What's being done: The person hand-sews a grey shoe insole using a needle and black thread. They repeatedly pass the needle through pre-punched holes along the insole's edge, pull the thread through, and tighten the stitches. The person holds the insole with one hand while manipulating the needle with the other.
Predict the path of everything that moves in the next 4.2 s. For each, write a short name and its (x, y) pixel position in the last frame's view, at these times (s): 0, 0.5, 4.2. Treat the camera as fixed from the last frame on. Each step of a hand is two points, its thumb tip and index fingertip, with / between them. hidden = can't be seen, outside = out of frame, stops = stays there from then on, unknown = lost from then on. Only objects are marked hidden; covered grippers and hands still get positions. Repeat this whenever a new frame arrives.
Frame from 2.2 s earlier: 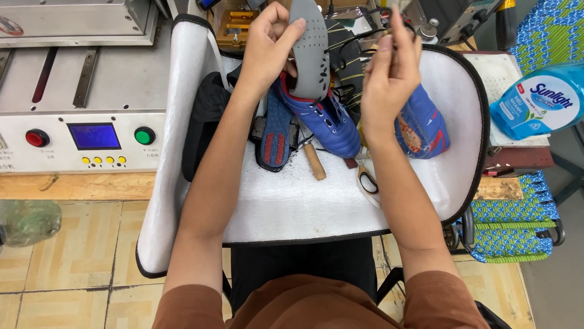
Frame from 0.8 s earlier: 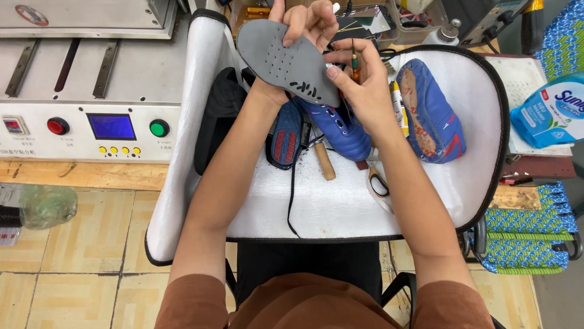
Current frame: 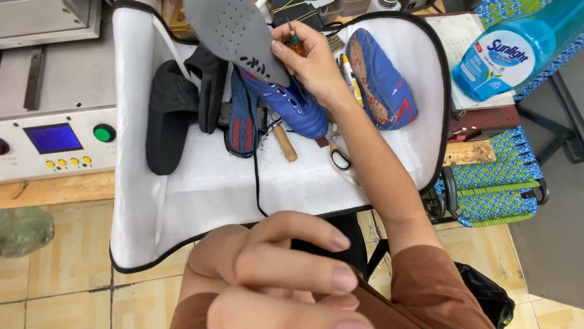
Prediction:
grey perforated insole: (237, 32) (247, 46) (253, 44)
hook needle with orange and green handle: (296, 41) (298, 40) (320, 28)
left hand: (352, 293)/(336, 304) (339, 314)/(356, 298) (229, 6)/(214, 8)
right hand: (272, 44)/(270, 41) (275, 47)/(275, 42) (303, 21)/(293, 21)

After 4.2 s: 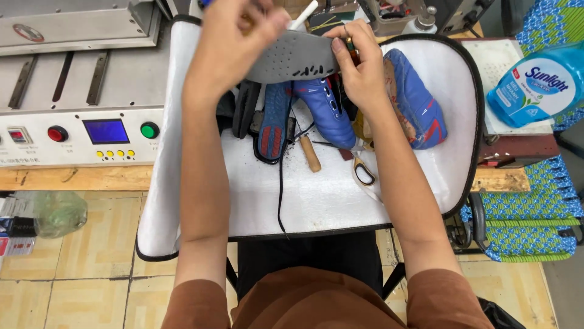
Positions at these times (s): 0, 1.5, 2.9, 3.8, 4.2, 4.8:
grey perforated insole: (288, 57) (288, 40) (276, 34) (276, 35) (270, 34) (269, 35)
hook needle with orange and green handle: (351, 46) hidden hidden (301, 69) (291, 70) (297, 69)
left hand: (271, 23)/(258, 24) (285, 28)/(296, 51) (276, 31)/(275, 67) (280, 32)/(283, 54) (274, 31)/(277, 67) (274, 32)/(279, 66)
right hand: (336, 39)/(327, 38) (320, 55)/(315, 34) (297, 72)/(281, 56) (301, 69)/(293, 44) (296, 75)/(281, 49) (299, 70)/(290, 41)

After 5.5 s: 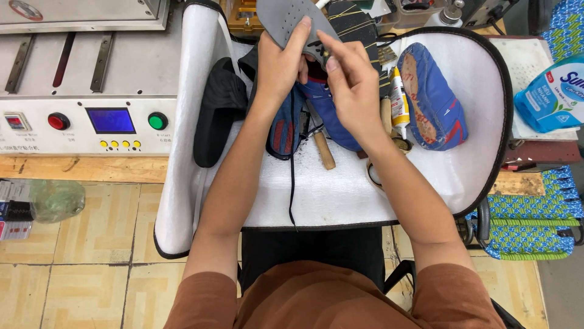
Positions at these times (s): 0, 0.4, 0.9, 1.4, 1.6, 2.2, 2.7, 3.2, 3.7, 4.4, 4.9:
hook needle with orange and green handle: (329, 60) (323, 62) (331, 57) (341, 53) (328, 58) (325, 61) (322, 63) hidden hidden (325, 61) (333, 56)
black lace thread: (292, 157) (288, 157) (287, 156) (288, 147) (287, 146) (287, 146) (285, 142) (290, 140) (284, 132) (311, 49) (312, 40)
right hand: (329, 60)/(321, 33) (328, 63)/(324, 23) (326, 65)/(309, 39) (341, 51)/(333, 24) (331, 57)/(328, 22) (325, 65)/(310, 42) (325, 63)/(319, 28) (330, 60)/(318, 37) (324, 67)/(307, 41) (328, 59)/(327, 27) (325, 67)/(305, 41)

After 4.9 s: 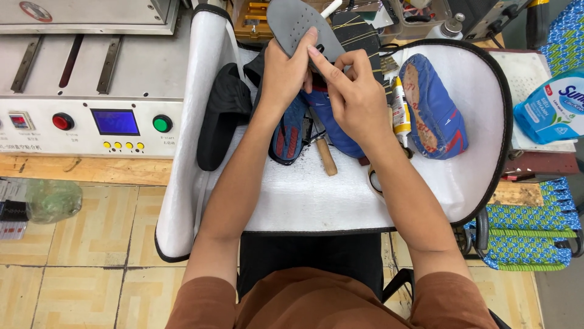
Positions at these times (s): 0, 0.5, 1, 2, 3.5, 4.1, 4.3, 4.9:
grey perforated insole: (308, 35) (313, 43) (309, 44) (312, 46) (314, 49) (303, 44) stops
hook needle with orange and green handle: (340, 65) (348, 61) (348, 76) (348, 64) (382, 71) (364, 72) (359, 72) (339, 72)
black lace thread: (319, 49) (328, 57) (323, 58) (325, 57) (337, 63) (335, 51) (338, 49) (320, 57)
left hand: (312, 30)/(310, 70) (306, 25)/(311, 63) (299, 26)/(304, 66) (303, 27)/(308, 68) (299, 27)/(304, 66) (292, 31)/(307, 67) stops
right hand: (332, 76)/(314, 50) (347, 62)/(341, 38) (347, 68)/(352, 40) (350, 62)/(347, 32) (377, 71)/(374, 33) (329, 74)/(319, 50) (330, 74)/(316, 52) (337, 69)/(334, 37)

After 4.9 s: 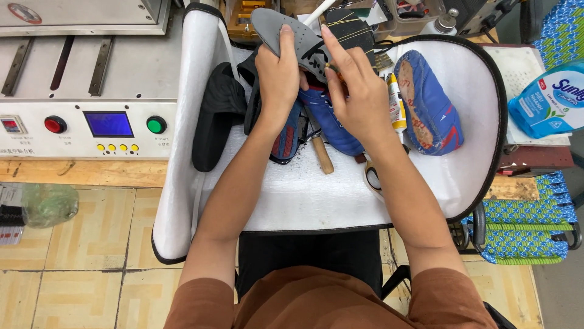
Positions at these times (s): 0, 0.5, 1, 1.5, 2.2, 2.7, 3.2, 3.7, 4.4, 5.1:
grey perforated insole: (297, 41) (303, 41) (301, 40) (297, 43) (317, 48) (307, 40) (311, 35) (297, 32) (303, 32) (305, 34)
hook needle with orange and green handle: (333, 69) hidden hidden hidden (409, 53) (390, 57) (368, 61) (335, 68) hidden hidden
black lace thread: (314, 55) (320, 57) (326, 53) (313, 62) (353, 62) (321, 64) (333, 67) (322, 57) stops
left hand: (287, 28)/(302, 67) (294, 28)/(308, 73) (292, 27)/(299, 63) (291, 28)/(303, 70) (309, 25)/(311, 54) (302, 24)/(306, 52) (322, 40)/(314, 21) (310, 30)/(304, 39) (314, 29)/(312, 38) (316, 30)/(313, 38)
right hand: (331, 66)/(327, 34) (341, 66)/(326, 43) (329, 74)/(311, 50) (331, 69)/(321, 39) (402, 39)/(422, 6) (317, 75)/(338, 27) (339, 63)/(344, 24) (334, 63)/(324, 48) (341, 68)/(325, 43) (342, 68)/(327, 38)

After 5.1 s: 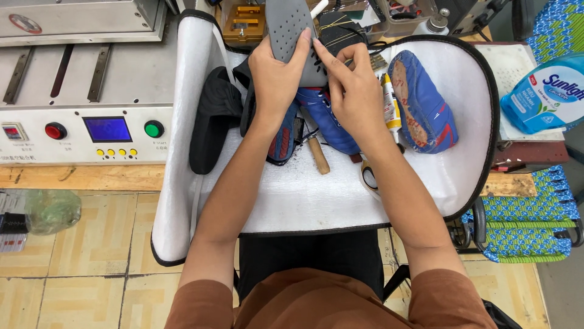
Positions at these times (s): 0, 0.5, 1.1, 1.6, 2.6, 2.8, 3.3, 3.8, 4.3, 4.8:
hook needle with orange and green handle: hidden hidden hidden (330, 68) (335, 61) (331, 63) (335, 61) (339, 59) (327, 65) (331, 62)
right hand: (333, 69)/(317, 40) (332, 68)/(324, 38) (334, 76)/(319, 40) (330, 66)/(321, 40) (331, 61)/(324, 38) (330, 63)/(323, 37) (329, 67)/(315, 41) (338, 59)/(333, 31) (332, 67)/(319, 40) (332, 67)/(317, 45)

